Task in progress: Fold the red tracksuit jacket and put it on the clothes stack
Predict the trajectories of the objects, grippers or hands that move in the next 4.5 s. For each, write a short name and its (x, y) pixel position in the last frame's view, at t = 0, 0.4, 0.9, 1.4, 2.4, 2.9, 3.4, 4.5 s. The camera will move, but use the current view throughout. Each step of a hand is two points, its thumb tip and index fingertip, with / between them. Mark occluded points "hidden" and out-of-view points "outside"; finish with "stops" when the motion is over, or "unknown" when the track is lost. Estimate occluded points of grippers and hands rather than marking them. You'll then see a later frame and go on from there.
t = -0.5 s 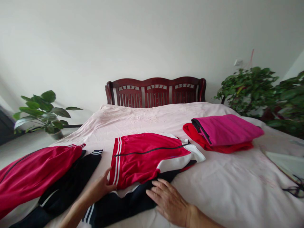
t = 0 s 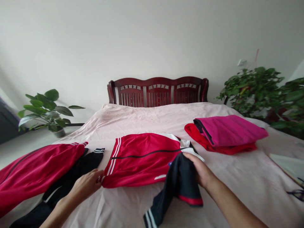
red tracksuit jacket with navy sleeves: (150, 162) (149, 163) (146, 173) (139, 172) (146, 172) (144, 172) (142, 164) (146, 167)
left hand: (98, 183)/(104, 181) (100, 196)/(115, 181) unknown
right hand: (182, 155)/(178, 157) (184, 186)/(178, 166) (185, 179)/(180, 181) (162, 136)/(158, 135) (166, 120)/(166, 118) unknown

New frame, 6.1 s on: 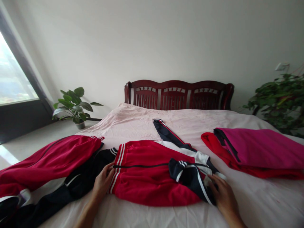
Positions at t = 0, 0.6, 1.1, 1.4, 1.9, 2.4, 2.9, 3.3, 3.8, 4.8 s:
red tracksuit jacket with navy sleeves: (157, 171) (157, 171) (157, 171) (157, 172) (158, 173) (157, 176) (156, 172) (161, 166) (161, 170) (160, 172)
left hand: (115, 168)/(115, 163) (115, 168)/(115, 163) (115, 168)/(114, 164) (114, 168)/(114, 164) (128, 185)/(131, 172) unknown
right hand: (209, 181)/(207, 176) (211, 180)/(209, 176) (219, 182)/(215, 177) (223, 183)/(219, 177) (193, 173)/(191, 160) (201, 188)/(188, 180) (188, 147)/(190, 148) (192, 144)/(192, 142) (182, 157)/(181, 150) (207, 180)/(201, 172)

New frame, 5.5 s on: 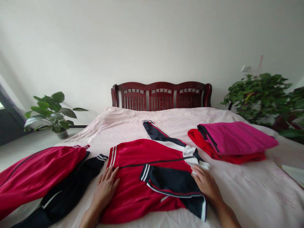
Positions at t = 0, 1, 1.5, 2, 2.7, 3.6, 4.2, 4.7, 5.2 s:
left hand: (117, 178)/(117, 167) (117, 178)/(117, 167) (117, 177)/(117, 168) (108, 193)/(112, 182) (95, 207)/(98, 209) (132, 184)/(133, 171) (130, 184)/(131, 173) (129, 185)/(131, 176) (128, 185)/(129, 182)
right hand: (194, 174)/(190, 168) (194, 174)/(191, 170) (186, 191)/(179, 184) (192, 175)/(188, 167) (211, 199)/(200, 187) (181, 181)/(178, 171) (182, 182)/(180, 172) stops

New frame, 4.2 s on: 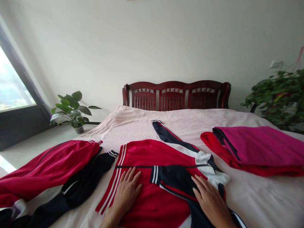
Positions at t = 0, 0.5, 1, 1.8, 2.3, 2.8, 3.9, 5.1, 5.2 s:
red tracksuit jacket with navy sleeves: (159, 177) (159, 177) (159, 177) (158, 173) (159, 174) (160, 177) (158, 181) (162, 170) (162, 171)
left hand: (139, 183)/(141, 172) (138, 184)/(140, 175) (137, 183)/(138, 181) (138, 153)/(135, 146) (139, 153)/(135, 146) (142, 162)/(142, 151) (125, 191)/(127, 186) (140, 158)/(140, 153) (140, 159)/(140, 154)
right hand: (194, 188)/(191, 177) (193, 189)/(191, 177) (195, 189)/(191, 177) (188, 144)/(191, 144) (191, 148)/(193, 145) (199, 168)/(194, 160) (209, 191)/(213, 203) (183, 142)/(186, 142) (181, 142)/(184, 142)

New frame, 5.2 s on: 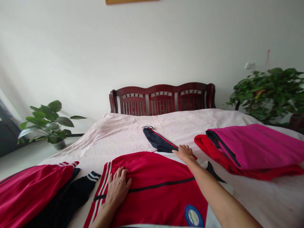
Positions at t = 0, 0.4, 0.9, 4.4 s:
red tracksuit jacket with navy sleeves: (156, 189) (157, 188) (156, 190) (160, 196)
left hand: (129, 177)/(129, 171) (128, 177)/(127, 169) (131, 178)/(129, 166) (109, 189)/(111, 179)
right hand: (175, 148)/(179, 149) (177, 146)/(178, 147) (167, 163)/(167, 154) unknown

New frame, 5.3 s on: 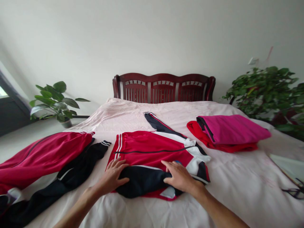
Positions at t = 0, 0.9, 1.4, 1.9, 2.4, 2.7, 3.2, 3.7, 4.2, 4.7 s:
red tracksuit jacket with navy sleeves: (157, 161) (157, 162) (156, 163) (157, 163) (153, 151) (154, 152) (155, 152) (156, 152) (157, 152) (154, 152)
left hand: (125, 176)/(129, 166) (133, 166)/(135, 156) (108, 189)/(118, 178) (108, 184)/(113, 181) (118, 151)/(117, 152) (117, 151)/(114, 150) (118, 151)/(116, 153) (117, 149)/(116, 150) (130, 156)/(131, 154) (136, 171)/(131, 173)
right hand: (167, 178)/(161, 162) (163, 193)/(156, 184) (201, 227)/(177, 203) (198, 211)/(181, 199) (175, 149)/(169, 143) (187, 153)/(187, 143) (192, 154)/(194, 156) (194, 156)/(195, 156) (195, 156)/(195, 156) (197, 158)/(195, 155)

